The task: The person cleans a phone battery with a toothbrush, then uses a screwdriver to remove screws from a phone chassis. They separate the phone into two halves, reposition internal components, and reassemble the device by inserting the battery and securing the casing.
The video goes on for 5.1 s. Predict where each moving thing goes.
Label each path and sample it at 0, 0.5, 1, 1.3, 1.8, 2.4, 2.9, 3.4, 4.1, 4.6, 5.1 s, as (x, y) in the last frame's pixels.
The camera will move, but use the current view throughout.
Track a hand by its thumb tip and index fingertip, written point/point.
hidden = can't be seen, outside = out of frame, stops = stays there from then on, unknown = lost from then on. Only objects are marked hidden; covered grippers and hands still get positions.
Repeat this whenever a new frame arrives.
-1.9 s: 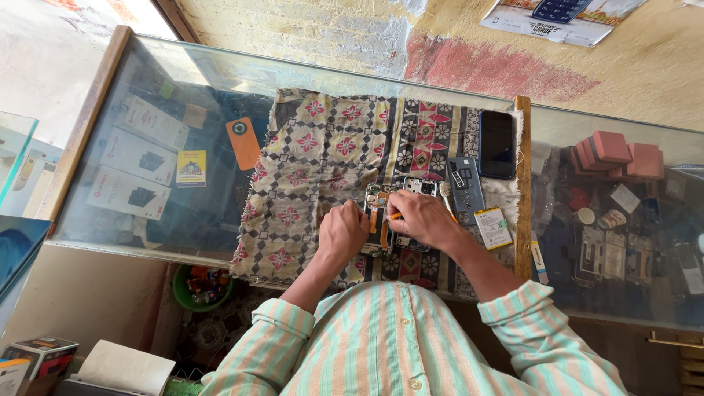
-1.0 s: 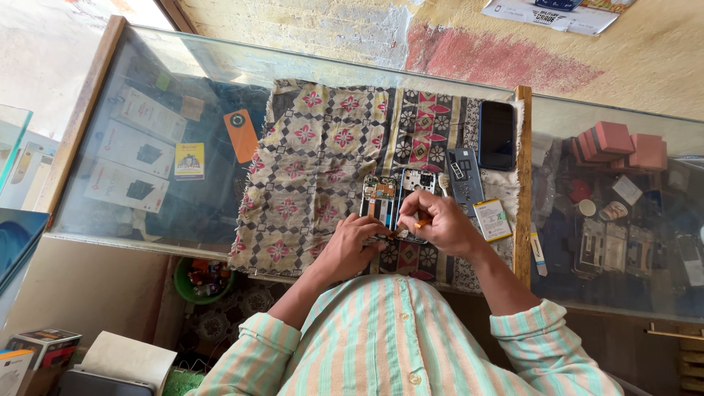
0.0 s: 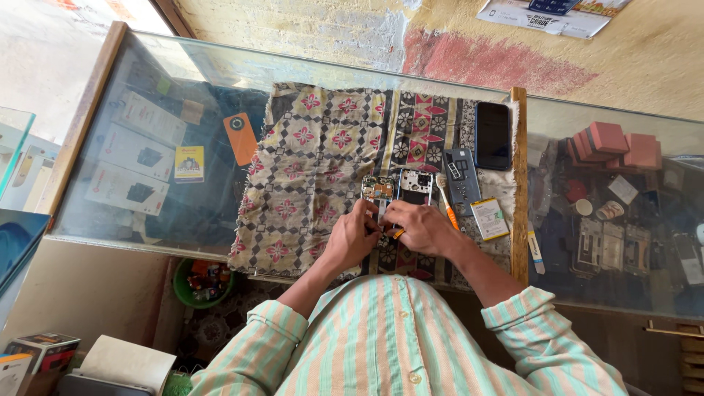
orange flex ribbon cable: (398, 232) (396, 232) (393, 232) (402, 226) (427, 225) hidden hidden hidden (383, 219) (403, 201) (402, 193)
orange flex ribbon cable: hidden hidden hidden hidden hidden (398, 208) (484, 216) (535, 219) stops
left hand: (378, 233)/(374, 209) (379, 233)/(372, 211) (378, 233)/(372, 211) (378, 235)/(379, 222) (395, 219)/(395, 217) (372, 212)/(376, 212) (386, 238)/(386, 235) (342, 211)/(344, 212) (368, 218)/(355, 206) (366, 206)/(355, 209) (358, 200)/(352, 205)
right hand: (403, 230)/(383, 220) (410, 227)/(384, 222) (382, 248)/(384, 226) (385, 232)/(388, 228) (406, 225)/(405, 200) (417, 228)/(409, 184) (476, 211)/(474, 208) (635, 184)/(625, 186) (373, 219)/(382, 193) (398, 199)/(408, 169) (388, 196)/(393, 168)

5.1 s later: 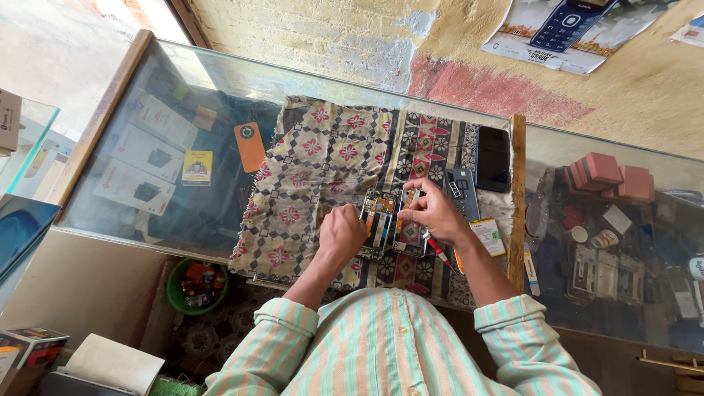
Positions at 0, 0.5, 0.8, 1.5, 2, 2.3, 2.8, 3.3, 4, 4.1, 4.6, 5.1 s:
opened phone chassis with circuit board: (378, 222) (372, 234) (367, 250) (362, 251) (372, 245) (385, 242) (388, 208) (376, 188) (378, 189) (378, 189) stops
orange flex ribbon cable: (404, 209) (397, 191) (378, 185) (341, 174) (356, 200) (366, 216) hidden hidden hidden hidden hidden hidden
left hand: (361, 214)/(355, 218) (349, 226)/(346, 231) (348, 240)/(341, 241) (341, 210)/(339, 216) (352, 168)/(344, 168) (367, 198)/(374, 193) (379, 193)/(398, 196) (366, 182)/(386, 178) (371, 183)/(386, 175) (370, 182)/(386, 173) (371, 191)/(384, 173) (391, 222)/(388, 180)
right hand: (390, 211)/(396, 184) (379, 187)/(390, 161) (381, 181)/(392, 159) (371, 218)/(370, 216) (376, 208)/(372, 205) (387, 196)/(382, 194) (400, 153)/(395, 145) (391, 242)/(390, 216) (397, 229)/(392, 218) (401, 225)/(393, 213) (393, 241)/(393, 217) (392, 240)/(403, 217)

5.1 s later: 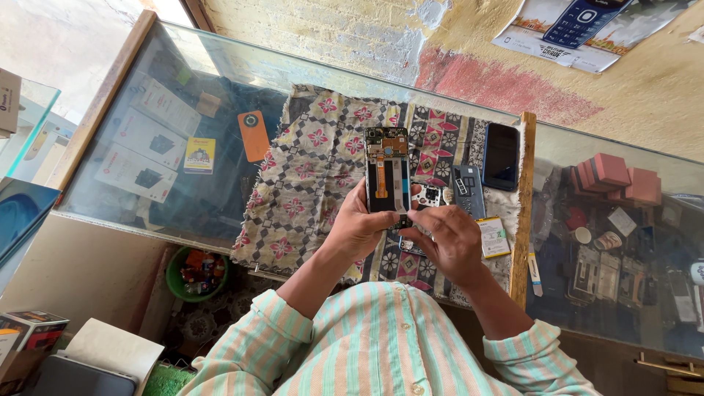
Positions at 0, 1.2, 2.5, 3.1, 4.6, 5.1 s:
opened phone chassis with circuit board: (387, 178) (407, 208) (389, 194) (398, 203) (391, 195) (393, 197)
left hand: (399, 217)/(396, 175) (399, 251)/(418, 207) (389, 227)/(389, 188) (399, 219)/(403, 196) stops
right hand: (399, 236)/(410, 213) (418, 187)/(410, 187) (416, 220)/(409, 209) (420, 208)/(423, 203) (406, 230)/(413, 226) (409, 225)/(417, 222)

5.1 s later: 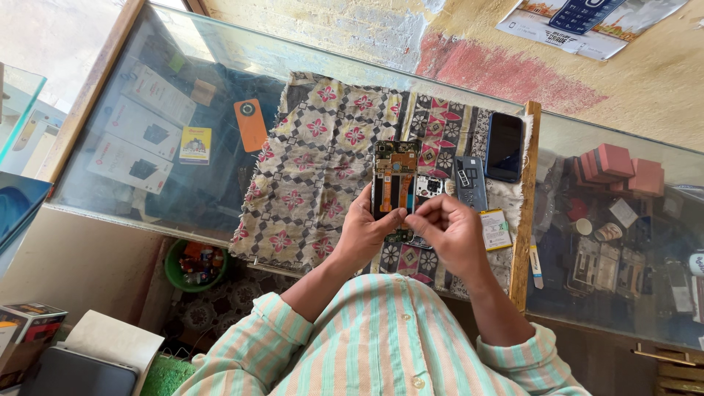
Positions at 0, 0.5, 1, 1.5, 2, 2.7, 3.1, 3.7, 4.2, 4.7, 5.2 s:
opened phone chassis with circuit board: (394, 189) (403, 203) (407, 205) (408, 206) (408, 212) (403, 242) (403, 244) (402, 245) (416, 238) (427, 243) (428, 250)
orange flex ribbon cable: (404, 195) (414, 209) (417, 211) (418, 216) (415, 223) (398, 248) (396, 250) (395, 251) (415, 243) (430, 246) (426, 254)
left hand: (404, 209)/(399, 187) (412, 226)/(408, 189) (415, 230)/(411, 197) (414, 222)/(412, 198) (420, 214)/(414, 198) (416, 239)/(426, 230) (416, 239)/(431, 231) (414, 240)/(426, 234) (404, 205)/(430, 205) (405, 253)/(417, 233) (411, 256)/(416, 241)
right hand: (410, 218)/(418, 215) (434, 180)/(435, 153) (426, 184)/(431, 154) (427, 187)/(433, 157) (427, 192)/(433, 162) (438, 244)/(432, 222) (439, 255)/(435, 228) (437, 257)/(434, 231) (442, 264)/(450, 240) (454, 273)/(466, 243) (454, 285)/(464, 259)

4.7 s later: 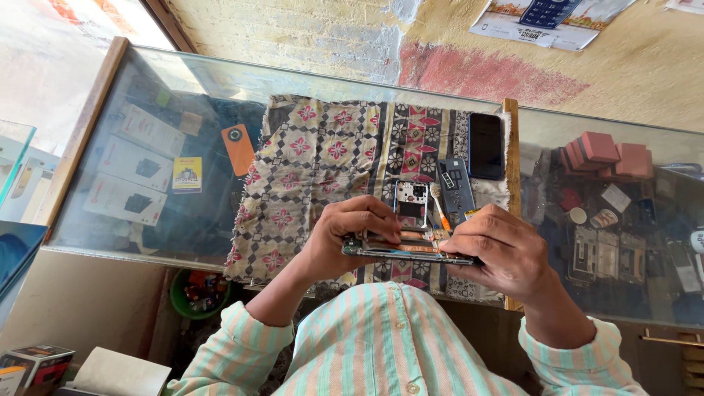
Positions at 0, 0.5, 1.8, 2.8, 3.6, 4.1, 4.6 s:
opened phone chassis with circuit board: (409, 246) (410, 253) (421, 268) (410, 238) (411, 262) stops
orange flex ribbon cable: (412, 249) (409, 258) (418, 269) hidden (421, 256) stops
left hand: (390, 259)/(398, 237) (395, 261)/(397, 245) (400, 278)/(401, 252) (395, 256)/(396, 235) (389, 258)/(407, 244) (387, 257)/(402, 248) (388, 261)/(402, 252)
right hand: (439, 273)/(446, 242) (441, 285)/(446, 259) (462, 300)/(450, 271) (412, 268)/(401, 253) (436, 277)/(438, 254) (438, 283)/(446, 258) (434, 283)/(445, 259)

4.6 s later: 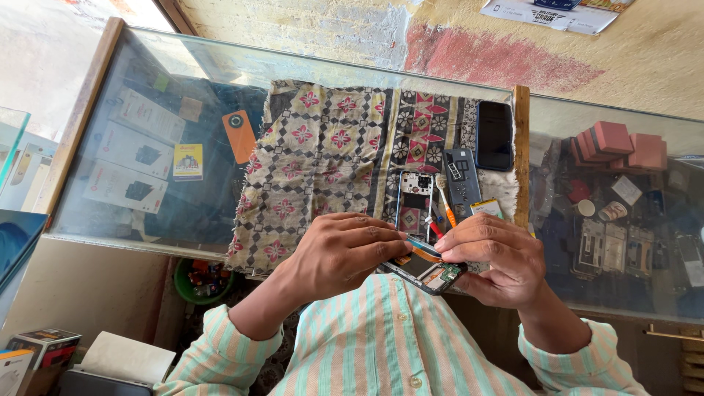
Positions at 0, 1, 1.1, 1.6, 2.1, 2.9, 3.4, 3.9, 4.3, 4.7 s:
opened phone chassis with circuit board: (415, 259) (411, 263) (411, 265) (411, 269) (410, 276) (407, 284) (406, 285) (402, 281) (396, 274) (422, 255)
orange flex ribbon cable: (425, 253) (422, 257) (421, 258) (422, 262) (422, 272) (422, 277) (421, 281) (415, 275) (405, 259) (425, 232)
left hand: (392, 254)/(406, 245) (387, 254)/(406, 243) (388, 256)/(406, 242) (391, 259)/(406, 250) (399, 270)/(410, 258) (397, 273)/(409, 264) (397, 277)/(407, 268) (396, 272)/(403, 264) (388, 246)/(413, 225) (431, 241)/(413, 238)
right hand: (439, 278)/(451, 253) (434, 271)/(443, 254) (434, 271)/(444, 256) (433, 280)/(446, 261) (434, 292)/(447, 268) (429, 308)/(444, 281) (431, 314)/(444, 286) (428, 298)/(440, 280) (436, 258)/(432, 254) (464, 196)/(453, 182)

